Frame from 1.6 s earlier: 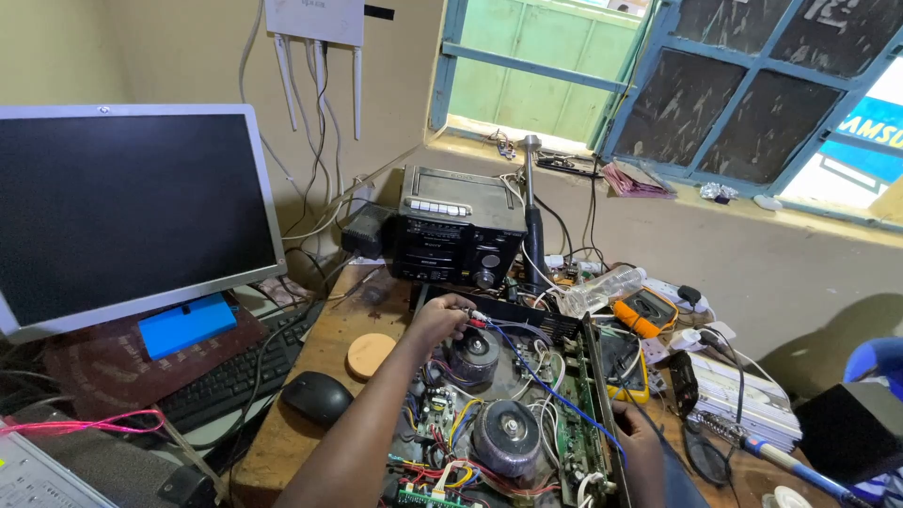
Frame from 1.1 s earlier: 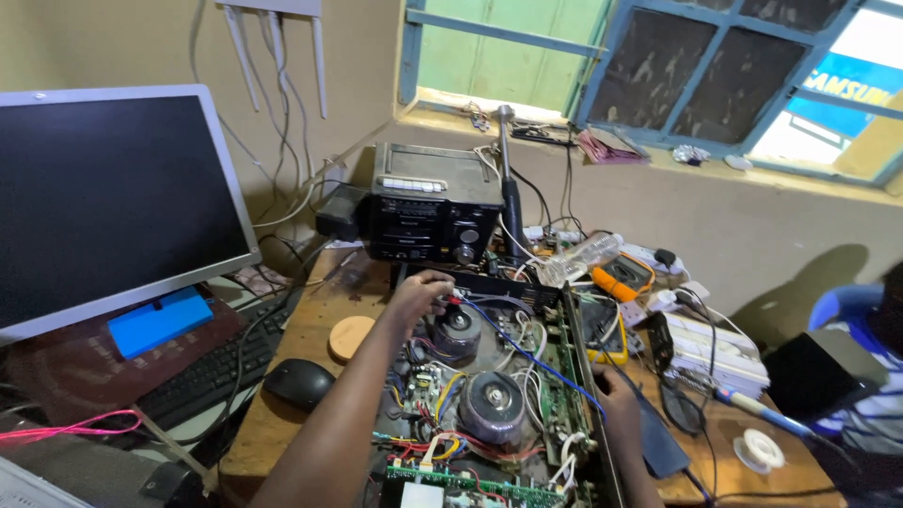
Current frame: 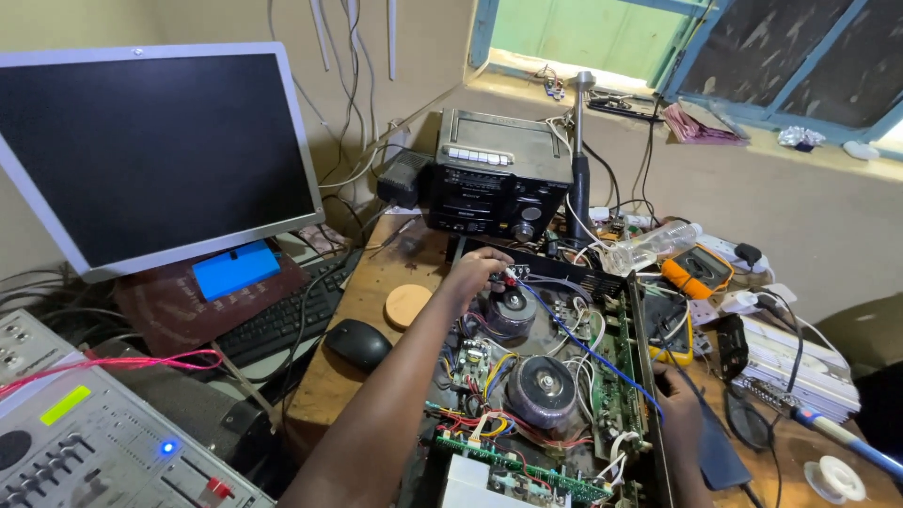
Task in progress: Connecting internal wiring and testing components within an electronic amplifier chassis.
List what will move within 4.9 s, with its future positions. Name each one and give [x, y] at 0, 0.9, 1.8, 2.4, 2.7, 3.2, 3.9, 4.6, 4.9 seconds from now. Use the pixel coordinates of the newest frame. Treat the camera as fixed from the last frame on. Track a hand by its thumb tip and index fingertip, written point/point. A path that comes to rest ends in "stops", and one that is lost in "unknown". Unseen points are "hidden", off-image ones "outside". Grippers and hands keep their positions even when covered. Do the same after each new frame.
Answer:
small black RCA jack board: [508, 271] [516, 270] [515, 267] [514, 273] [517, 275] [514, 269] [526, 260] stops
blue audio cable with red and white plugs: [586, 349] [586, 349] [584, 354] [585, 364] [560, 339] [564, 339] [569, 340] hidden hidden
left hand: [505, 264]/[513, 264] [513, 260]/[518, 263] [497, 268]/[505, 254] [504, 270]/[505, 248] [510, 273]/[512, 254] [498, 277]/[498, 241] [509, 269]/[498, 250] [515, 267]/[514, 259] [514, 270]/[514, 260]
right hand: [640, 379]/[640, 371] [645, 371]/[640, 369] [646, 366]/[640, 367] [678, 361]/[666, 348] [564, 294]/[556, 284] [519, 291]/[524, 286] [548, 270]/[540, 266] [534, 270]/[529, 271] [535, 268]/[531, 269]

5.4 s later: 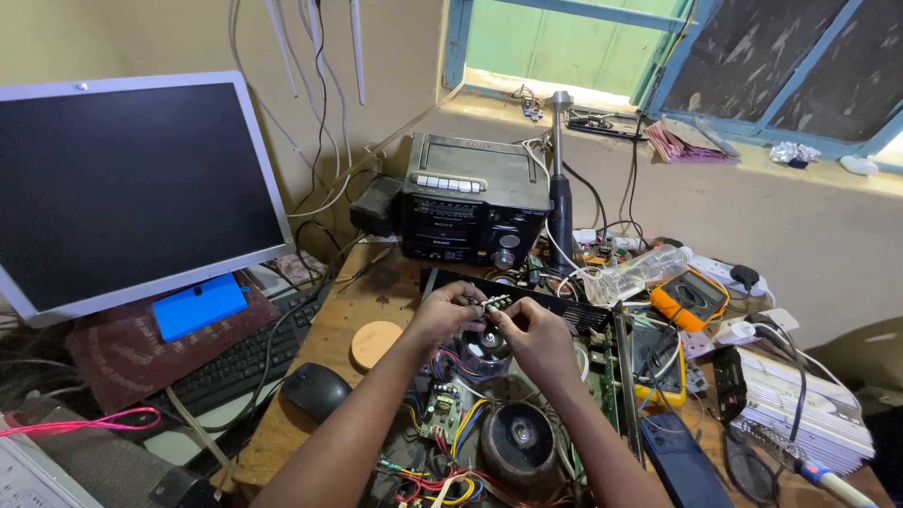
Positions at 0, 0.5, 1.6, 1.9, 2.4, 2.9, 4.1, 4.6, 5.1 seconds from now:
left hand: [484, 311]/[485, 298] [483, 312]/[484, 301] [483, 301]/[480, 300] [481, 301]/[479, 301] [479, 297]/[476, 298] [471, 295]/[473, 290] [480, 300]/[483, 298] [483, 303]/[483, 300] [487, 307]/[486, 305]
right hand: [497, 314]/[502, 324] [490, 318]/[500, 317] [504, 312]/[502, 309] [514, 305]/[512, 304] [508, 311]/[511, 307] [504, 329]/[509, 305] [494, 326]/[493, 315] [493, 329]/[493, 318] [502, 315]/[500, 305]

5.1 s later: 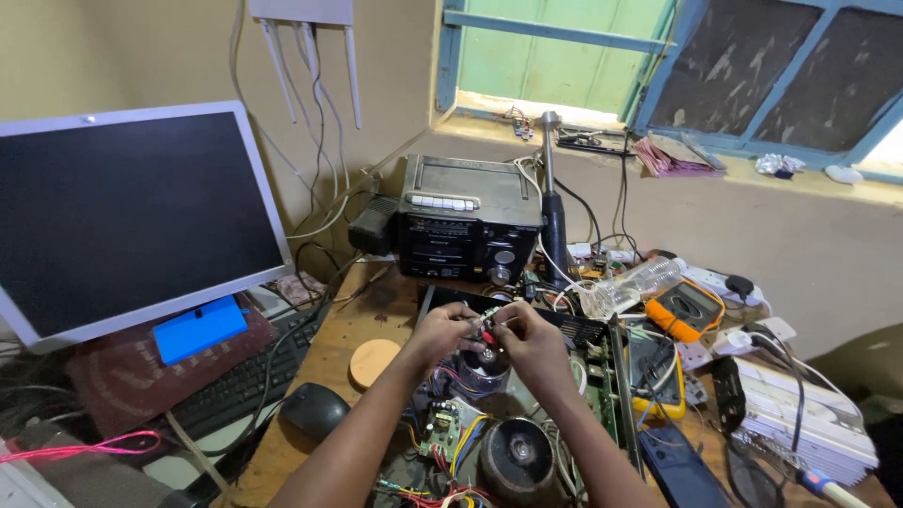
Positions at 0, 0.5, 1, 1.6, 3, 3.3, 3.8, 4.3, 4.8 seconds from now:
small black RCA jack board: [488, 316] [489, 317] [490, 317] [490, 320] [474, 326] stops
round pale orange lid: [375, 363] [375, 363] [375, 363] [375, 363] [375, 363] [376, 346] [376, 322] [367, 332] [367, 332]
left hand: [484, 323]/[483, 320] [482, 321]/[481, 320] [483, 321]/[485, 322] [465, 326]/[483, 318] [430, 300]/[434, 290] [372, 389]/[398, 352] [361, 314]/[363, 300] [397, 355]/[422, 323] [385, 378]/[391, 385]
right hand: [498, 330]/[496, 320] [492, 336]/[492, 329] [486, 337]/[494, 330] [515, 318]/[513, 312] [492, 341]/[489, 329] [490, 341]/[488, 326] [489, 341]/[488, 328] [487, 347]/[487, 337] [485, 341]/[487, 329]

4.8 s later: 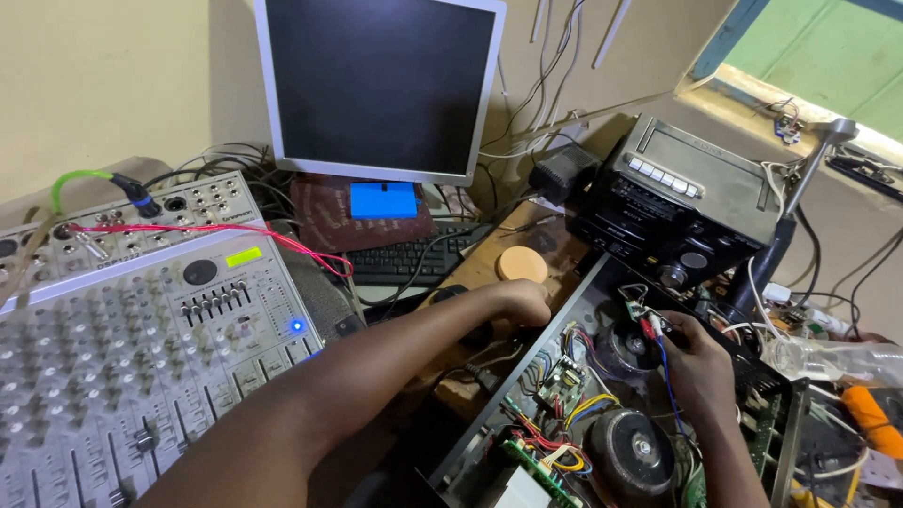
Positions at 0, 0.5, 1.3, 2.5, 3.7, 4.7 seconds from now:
small black RCA jack board: [638, 309] [636, 307] [648, 316] [654, 312] stops
blue audio cable with red and white plugs: [672, 395] [669, 392] [658, 386] outside [685, 451] [676, 448]
yellow multimeter: [835, 473] [835, 473] [835, 473] [835, 473] [841, 431] [840, 435]
left hand: [533, 314]/[533, 323] [536, 323]/[539, 324] [634, 305]/[637, 289] [634, 325]/[644, 302] [653, 310]/[653, 303] [653, 315]/[651, 306]
right hand: [654, 330]/[656, 320] [649, 329]/[656, 313] [660, 330]/[666, 310] [662, 323]/[674, 320] [860, 434]/[859, 443] outside

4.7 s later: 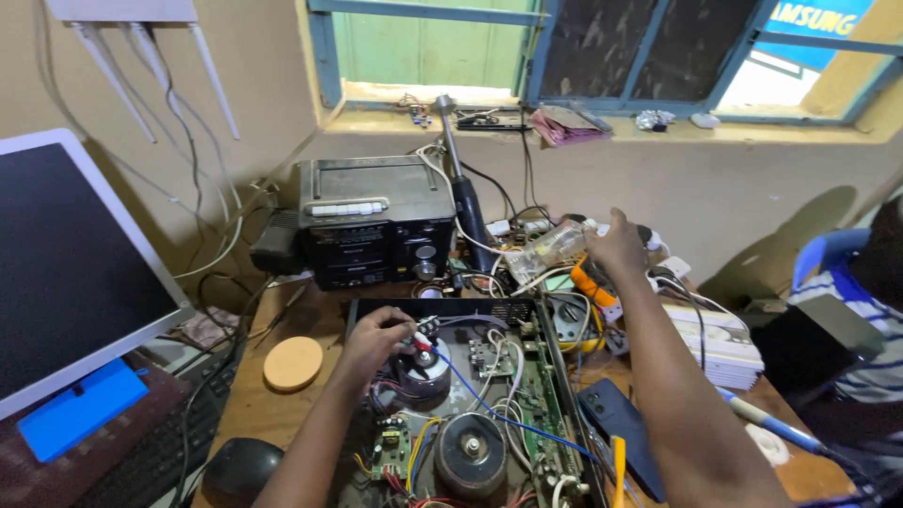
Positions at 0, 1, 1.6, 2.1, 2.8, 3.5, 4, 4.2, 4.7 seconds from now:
clear plastic bottle: [550, 250] [480, 250] [492, 263] stops
orange multimeter: [595, 284] [595, 284] [595, 284] [604, 267] [596, 278] stops
yellow multimeter: [573, 320] [573, 320] [573, 320] [573, 320] [573, 320] [653, 219] [584, 240] [550, 234] [552, 237]
right hand: [591, 228]/[613, 211] [471, 245]/[486, 213] [525, 257]/[540, 224] [573, 279]/[609, 269] [576, 309]/[595, 303] [665, 207]/[681, 181] [601, 231]/[605, 232] [577, 236]/[591, 229] [631, 449]/[614, 435]

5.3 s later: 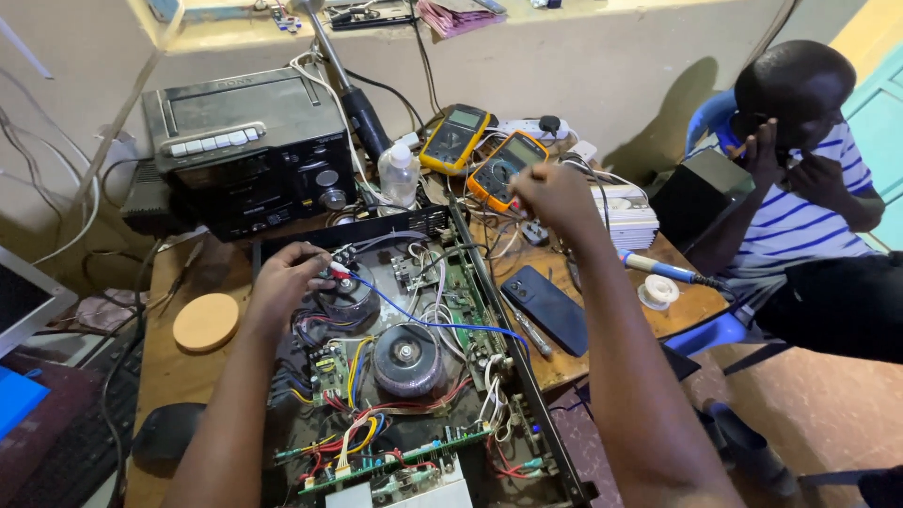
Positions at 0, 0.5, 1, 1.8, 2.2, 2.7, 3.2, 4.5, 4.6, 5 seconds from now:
dark blue smartphone: [546, 309] [546, 309] [546, 309] [541, 304] [574, 308] [578, 301] [605, 309] [617, 320] [617, 323] [594, 346]
right hand: [509, 185]/[516, 205] [474, 229]/[478, 221] [459, 150]/[460, 111] [543, 331]/[561, 297] [561, 335]/[584, 306] [560, 328]/[581, 303] [614, 335]/[614, 320] [635, 333]/[611, 323] [635, 334]/[615, 331] [613, 350]/[595, 345]

